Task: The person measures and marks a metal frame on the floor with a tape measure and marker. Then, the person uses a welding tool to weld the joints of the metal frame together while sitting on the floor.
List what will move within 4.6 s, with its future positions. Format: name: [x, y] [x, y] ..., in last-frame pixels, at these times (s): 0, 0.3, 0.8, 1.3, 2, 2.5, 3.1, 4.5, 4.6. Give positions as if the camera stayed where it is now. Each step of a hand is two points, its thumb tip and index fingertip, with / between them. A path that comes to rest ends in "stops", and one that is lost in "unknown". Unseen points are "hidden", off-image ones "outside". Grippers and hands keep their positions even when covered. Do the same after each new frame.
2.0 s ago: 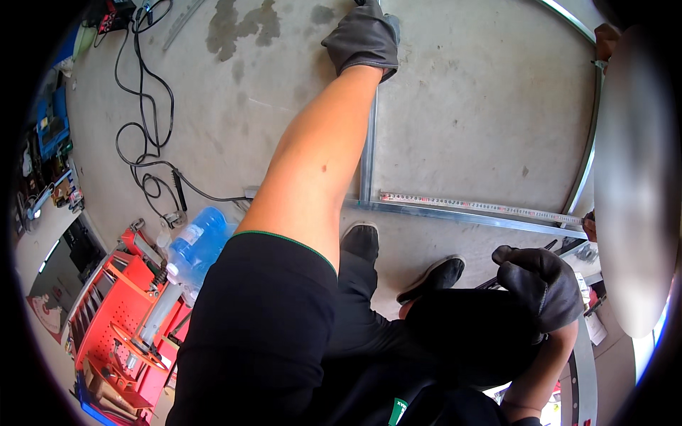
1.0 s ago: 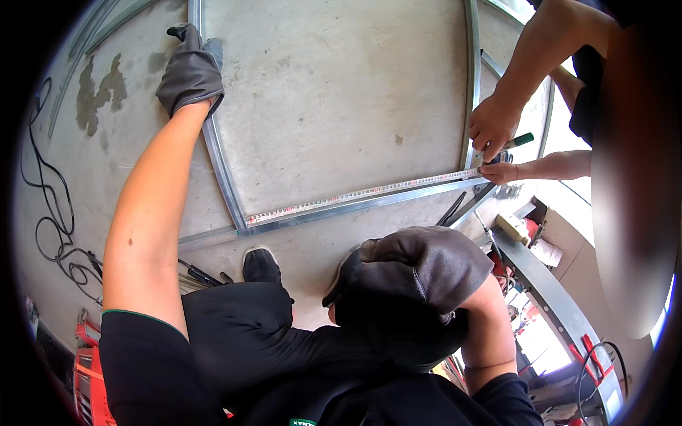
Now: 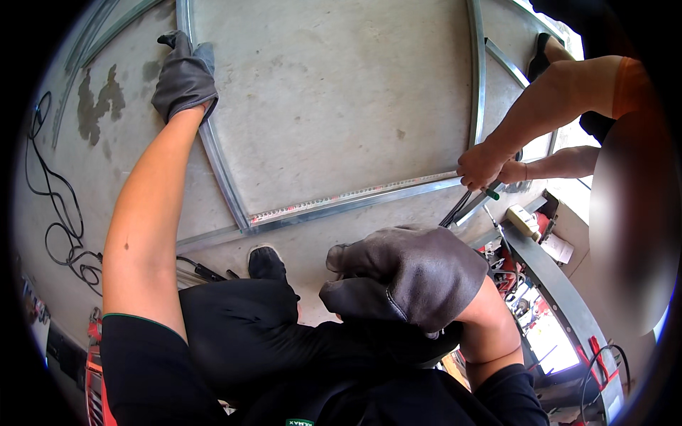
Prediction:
square steel tube crossbar: [201, 119] [204, 121] [218, 115] [214, 119] [202, 120] [204, 121] [206, 106] [218, 96] [220, 98]

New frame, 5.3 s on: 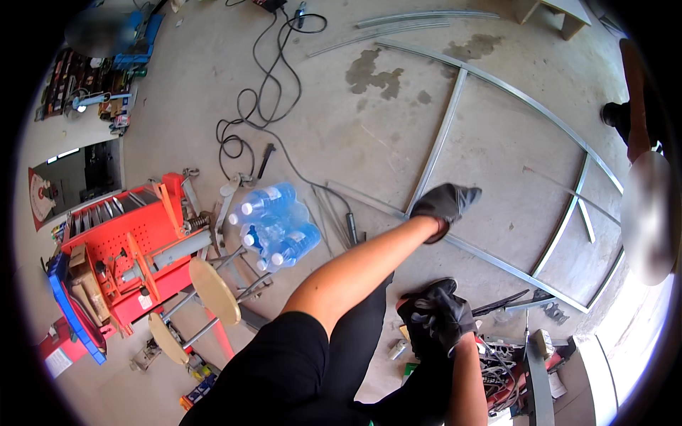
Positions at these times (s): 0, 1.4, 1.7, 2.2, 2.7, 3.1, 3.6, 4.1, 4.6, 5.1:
welding ground clamp: [300, 14] [300, 14] [300, 14] [300, 14] outside outside [397, 51] [413, 45] [420, 46] [421, 49]
left hand: [470, 197]/[466, 190] [243, 119]/[233, 135] [206, 119]/[195, 127] [283, 34]/[273, 38] [284, 7]/[283, 9] outside [365, 54]/[370, 50] [391, 46]/[412, 34] [406, 37]/[410, 35] [408, 39]/[409, 36]
right hand: [430, 303]/[425, 304] [466, 341]/[433, 366] [364, 265]/[323, 286] [418, 105]/[376, 126] [366, 47]/[371, 47] [441, 47]/[418, 56] [399, 48]/[409, 60] [437, 80]/[440, 89] [391, 176]/[384, 170] [397, 163]/[392, 157]

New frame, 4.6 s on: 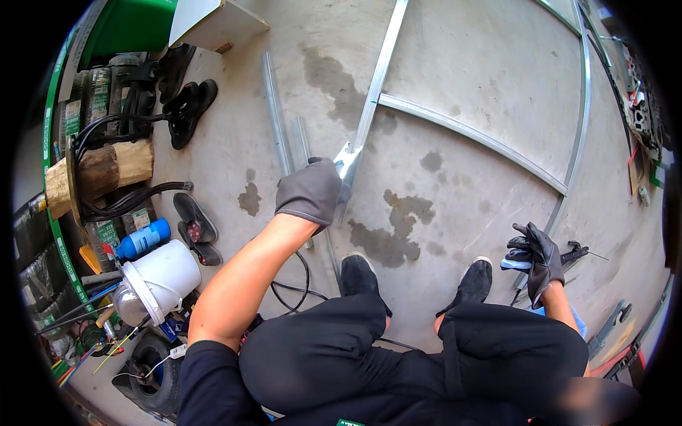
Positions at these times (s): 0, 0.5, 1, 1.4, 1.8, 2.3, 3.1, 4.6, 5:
left hand: [329, 185]/[323, 180] [334, 184]/[327, 181] [316, 187]/[315, 180] [371, 163]/[344, 157] [437, 176]/[442, 144] [337, 107]/[342, 108] [369, 118]/[365, 112] [373, 111]/[358, 113] [362, 133]/[354, 102]
right hand: [533, 220]/[516, 224] [520, 211]/[504, 214] [507, 210]/[495, 212] [506, 241]/[496, 245] [541, 256]/[541, 257] [548, 208]/[561, 199] [552, 211]/[563, 201] [551, 211]/[558, 206] [552, 209]/[558, 200]

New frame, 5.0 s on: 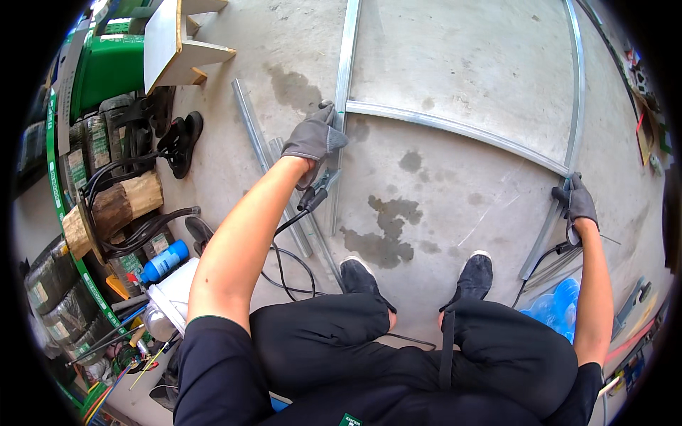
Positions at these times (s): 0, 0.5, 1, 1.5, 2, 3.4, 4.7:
left hand: [346, 139]/[336, 108] [362, 137]/[354, 102] [358, 142]/[349, 108] [357, 142]/[348, 107] [359, 141]/[350, 107] [341, 137]/[336, 106] [515, 149]/[526, 133]
right hand: [559, 193]/[565, 181] [419, 129]/[425, 91] [377, 117]/[389, 107] [381, 119]/[384, 104] [383, 120]/[385, 104] [384, 122]/[397, 101] [549, 194]/[558, 202]

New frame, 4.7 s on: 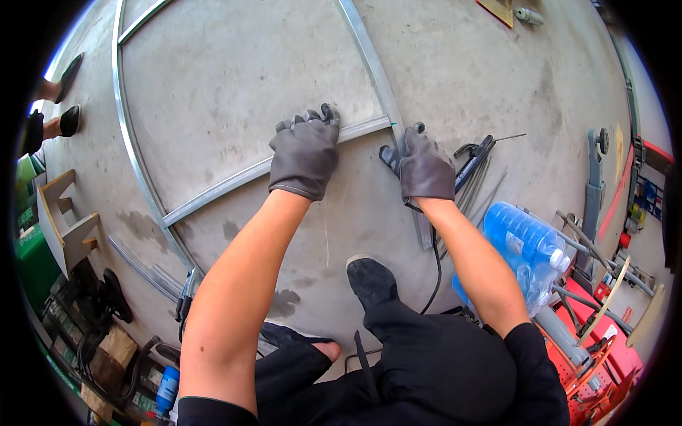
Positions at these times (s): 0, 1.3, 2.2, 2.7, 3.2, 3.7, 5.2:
square steel tube crossbar: [269, 165] [269, 161] [269, 161] [271, 162] [270, 161] [271, 161] [332, 139]
left hand: [318, 140]/[321, 114] [319, 133]/[326, 112] [320, 135]/[325, 115] [318, 135]/[323, 113] [319, 138]/[323, 112] [321, 130]/[324, 111] [311, 162]/[307, 147]
right hand: [389, 151]/[409, 147] [391, 150]/[408, 148] [387, 150]/[408, 142] [387, 151]/[408, 145] [390, 150]/[407, 148] [389, 150]/[409, 147] [450, 189]/[458, 204]

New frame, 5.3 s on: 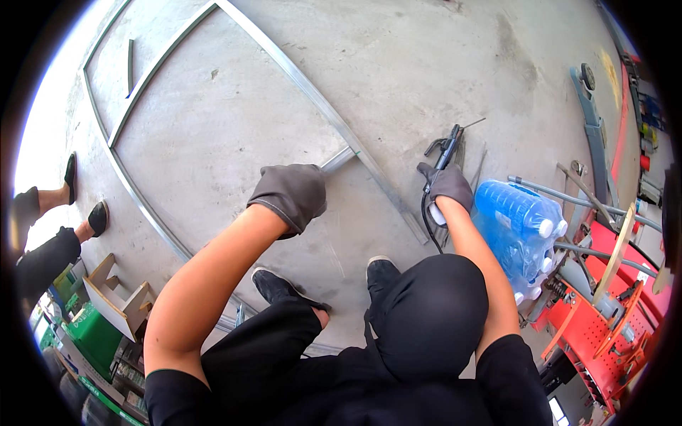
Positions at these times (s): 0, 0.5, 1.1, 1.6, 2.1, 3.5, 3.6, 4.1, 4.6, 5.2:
black welding electrode holder: [444, 157] [473, 153] [180, 139] [169, 214] [187, 236] [206, 217] [205, 217] [196, 264] [208, 255] [213, 260]
square steel tube crossbar: [332, 163] [277, 206] [277, 206] [272, 204] [263, 209] [223, 270] stops
left hand: [307, 199]/[300, 186] [232, 236]/[219, 213] [220, 306]/[207, 300] [244, 224]/[230, 211] [242, 222]/[232, 214] [219, 278]/[213, 273] [217, 292]/[216, 287] [229, 283]/[230, 277] [227, 277]/[228, 274] [226, 275]/[228, 272]
right hand: [424, 170]/[441, 181] [484, 159]/[465, 156] [209, 177]/[222, 168] [200, 231]/[205, 221] [214, 249]/[216, 236] [225, 226]/[235, 222] [224, 227]/[235, 224] [226, 277]/[236, 266] [234, 261]/[235, 252] [241, 264]/[240, 250]

